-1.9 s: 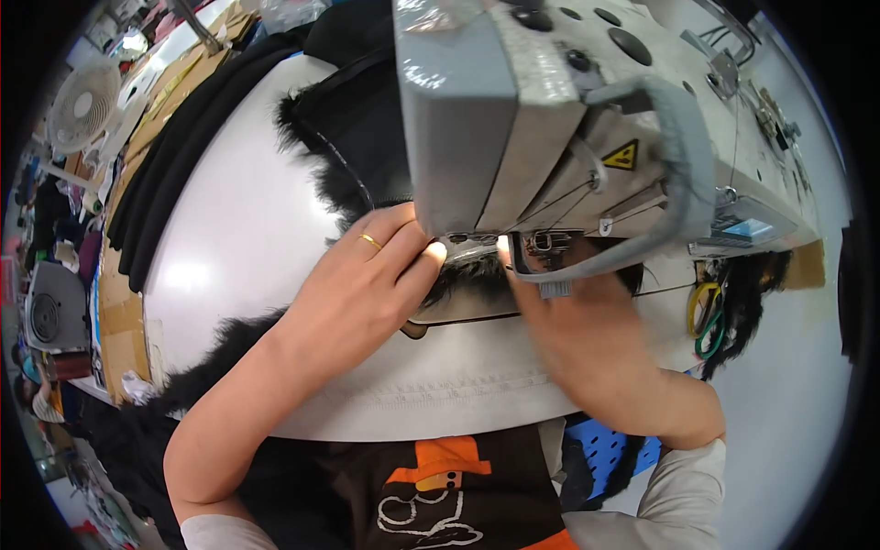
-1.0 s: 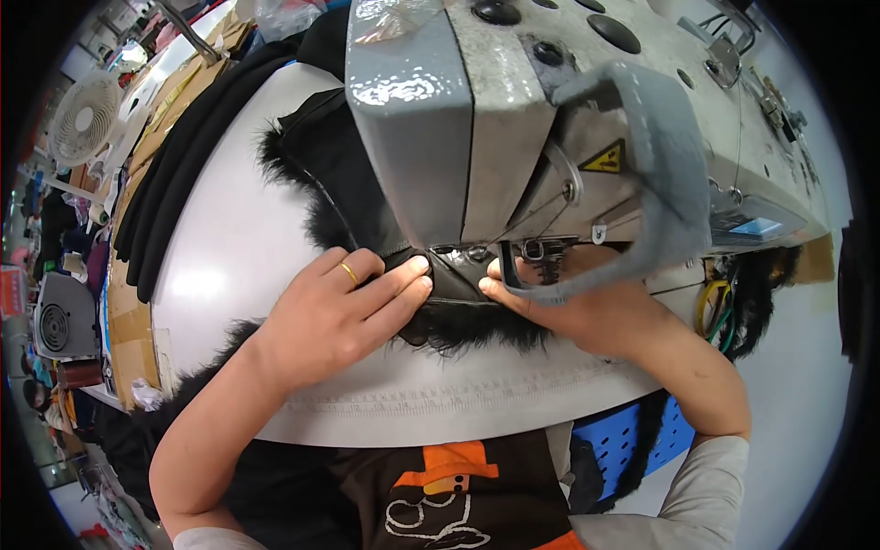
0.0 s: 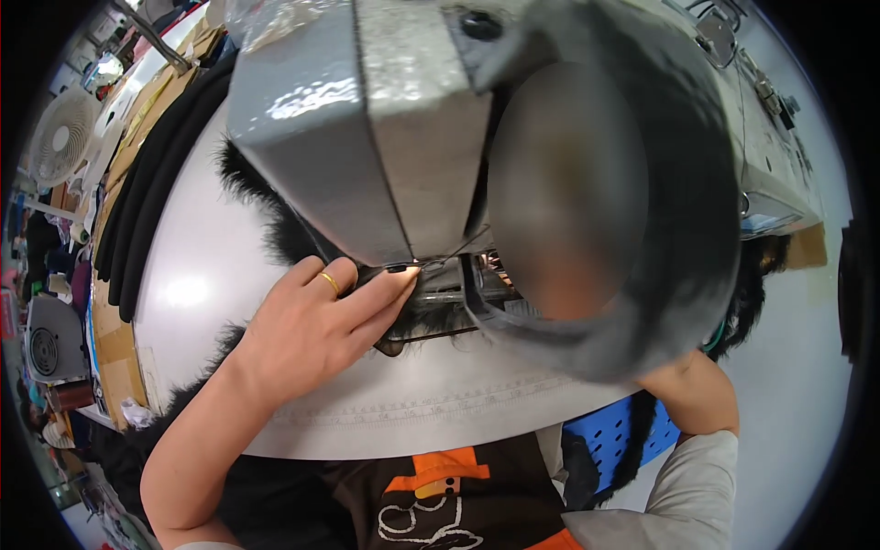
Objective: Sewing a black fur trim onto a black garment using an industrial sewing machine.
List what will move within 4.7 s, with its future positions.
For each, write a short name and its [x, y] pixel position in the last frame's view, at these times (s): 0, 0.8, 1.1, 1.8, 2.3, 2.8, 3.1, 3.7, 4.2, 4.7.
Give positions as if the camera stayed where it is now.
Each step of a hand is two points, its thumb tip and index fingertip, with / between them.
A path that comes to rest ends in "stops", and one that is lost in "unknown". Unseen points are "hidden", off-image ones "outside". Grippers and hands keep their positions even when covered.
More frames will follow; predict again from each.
black garment with fur trim: [282, 213] [278, 210] [285, 186] [335, 155] [335, 155] [331, 127] [320, 144] [303, 198] [302, 184] [311, 192]
left hand: [361, 318]/[399, 277] [364, 322]/[405, 278] [367, 313]/[404, 273] [374, 295]/[405, 262] [383, 285]/[407, 253] [345, 275]/[372, 225] [320, 284]/[374, 236] [340, 330]/[377, 256] [342, 315]/[358, 238] [345, 321]/[379, 281]
right hand: [533, 286]/[520, 262] [544, 292]/[510, 265] [554, 282]/[526, 263] [546, 261]/[556, 268] [566, 260]/[552, 252] [510, 302]/[474, 270] [521, 296]/[484, 258] [516, 297]/[481, 286] [516, 291]/[505, 277] [512, 294]/[480, 278]

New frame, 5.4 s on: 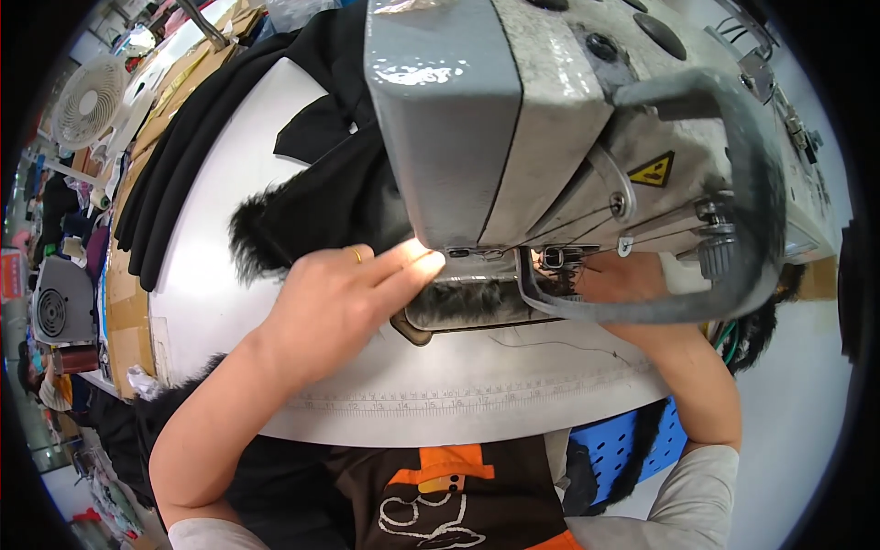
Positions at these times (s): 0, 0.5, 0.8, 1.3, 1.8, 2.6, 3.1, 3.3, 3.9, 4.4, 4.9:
black garment with fur trim: [346, 179] [351, 176] [373, 161] [376, 161] [375, 156] [354, 170] [356, 160] [340, 171] [355, 176] [342, 167] [378, 103]
left hand: [384, 294]/[423, 263] [385, 293]/[430, 261] [394, 293]/[431, 266] [393, 290]/[422, 265] [395, 286]/[429, 259] [387, 303]/[429, 269] [406, 299]/[432, 265] [392, 298]/[426, 263] [410, 297]/[444, 262] [399, 283]/[425, 257] [396, 214]/[408, 177]
right hand: [577, 282]/[559, 268] [602, 280]/[577, 265] [590, 263]/[575, 241] [596, 280]/[597, 267] [579, 289]/[572, 269] [537, 314]/[494, 289] [533, 285]/[525, 268] [538, 298]/[535, 287] [575, 288]/[546, 268] [571, 269]/[546, 251] [559, 278]/[528, 263]

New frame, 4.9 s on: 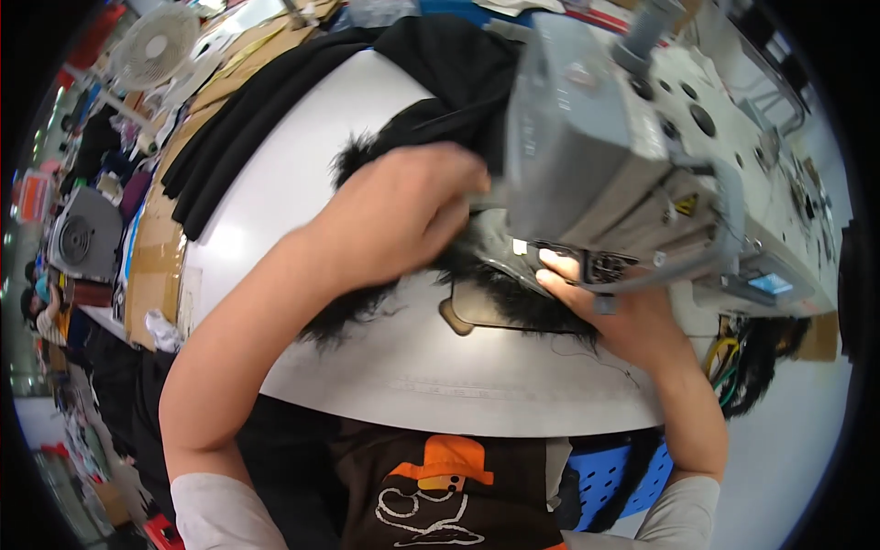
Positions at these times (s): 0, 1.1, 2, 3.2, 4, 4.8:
black garment with fur trim: [454, 117] [443, 159] [452, 153] [410, 176] [409, 187] [412, 175]
left hand: [456, 217]/[473, 186] [410, 185]/[392, 194] [432, 91]/[424, 124] [432, 286]/[469, 256] [447, 289]/[481, 265] [445, 279]/[469, 265]
right hand: [582, 300]/[558, 282] [575, 299]/[551, 284] [580, 320]/[552, 300] [543, 298]/[541, 277] [564, 316]/[563, 299] [576, 306]/[565, 290]

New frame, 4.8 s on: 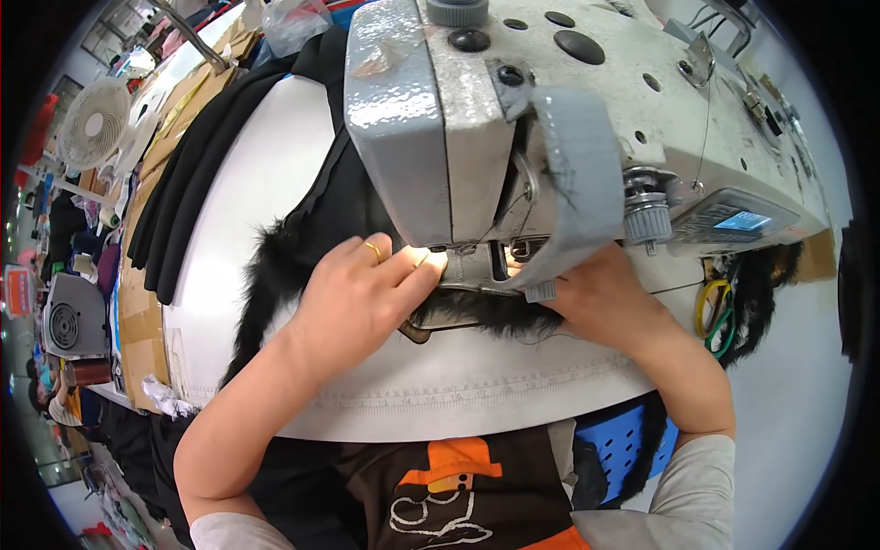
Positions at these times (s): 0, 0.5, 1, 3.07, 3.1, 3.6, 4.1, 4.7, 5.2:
black garment with fur trim: [344, 192] [356, 177] [346, 212] [399, 162] [401, 162] [397, 154] [390, 148] [388, 150] [380, 181]
left hand: [401, 287]/[421, 268] [397, 258]/[406, 248] [401, 303]/[433, 265] [420, 290]/[438, 263] [421, 291]/[438, 266] [424, 277]/[423, 272] [396, 267]/[402, 250] [359, 243]/[388, 201] [384, 302]/[406, 270]
right hand: [541, 286]/[526, 273] [541, 285]/[529, 274] [549, 289]/[518, 268] [608, 275]/[600, 260] [607, 278]/[598, 261] [552, 289]/[496, 247] [552, 311]/[494, 266] [542, 314]/[487, 263] [518, 291]/[486, 269]

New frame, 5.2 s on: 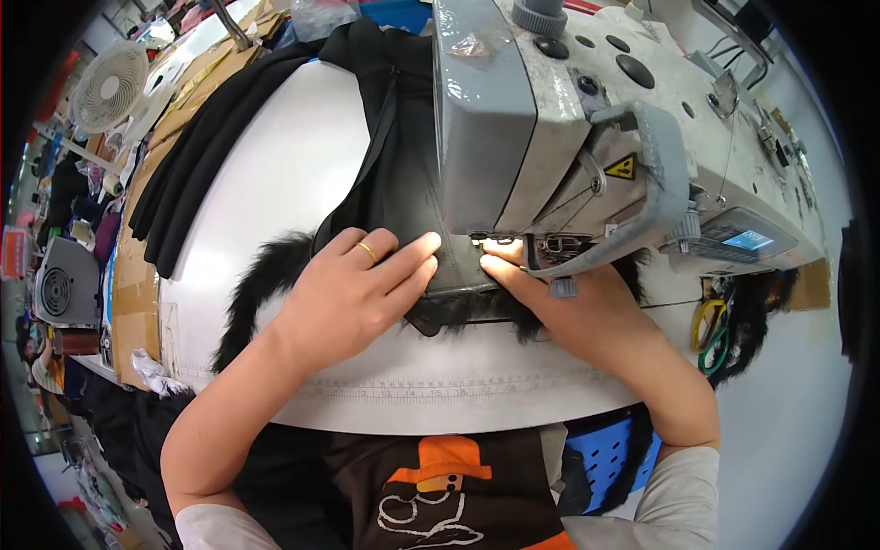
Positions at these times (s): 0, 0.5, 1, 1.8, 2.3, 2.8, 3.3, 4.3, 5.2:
black garment with fur trim: [401, 172] [388, 207] [398, 187] [421, 158] [422, 154] [415, 135] [413, 150] [472, 278] [433, 170]
left hand: [393, 292]/[419, 263] [399, 293]/[435, 256] [419, 281]/[447, 257] [423, 278]/[433, 267] [413, 272]/[433, 246] [391, 237]/[425, 204] [384, 249]/[413, 222] [416, 285]/[441, 261] [428, 277]/[446, 252]
right hand: [527, 292]/[497, 269] [550, 297]/[527, 279] [586, 295]/[564, 274] [596, 290]/[548, 257] [572, 293]/[550, 273] [563, 292]/[542, 272] [561, 292]/[542, 278] [604, 298]/[569, 264] [595, 281]/[576, 254]

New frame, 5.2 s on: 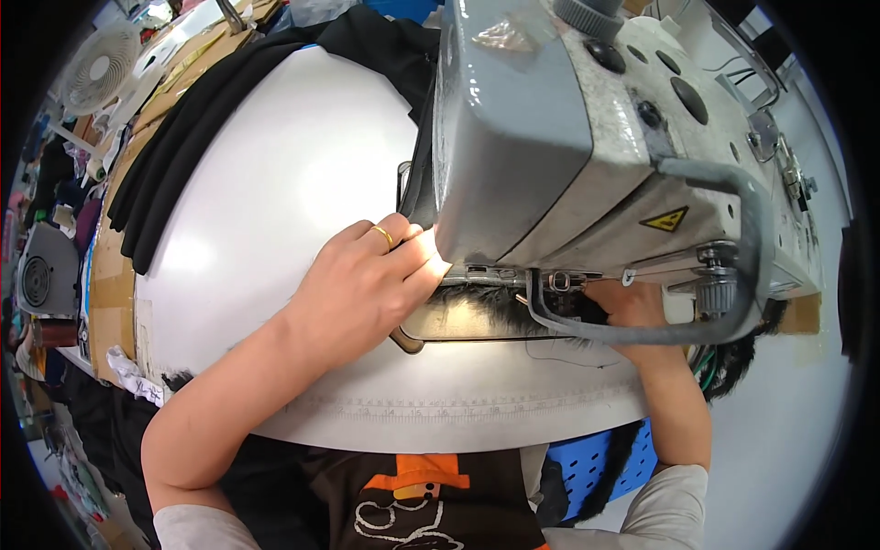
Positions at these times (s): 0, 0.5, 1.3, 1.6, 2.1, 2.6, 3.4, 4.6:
black garment with fur trim: [424, 172] [435, 147] [446, 282] [448, 288] [448, 291] [454, 292] [471, 305] [478, 299]
left hand: [412, 288]/[433, 262] [419, 287]/[440, 264] [386, 279]/[409, 249] [377, 288]/[410, 260] [372, 292]/[404, 265] [373, 286]/[419, 267] [411, 295]/[450, 274] [409, 301]/[428, 284]
right hand: [586, 298]/[569, 269] [564, 314]/[524, 274] [530, 298]/[529, 288] [529, 299]/[528, 286] [521, 301]/[516, 285] [536, 310]/[520, 291] [567, 295]/[547, 270] [574, 292]/[554, 264]

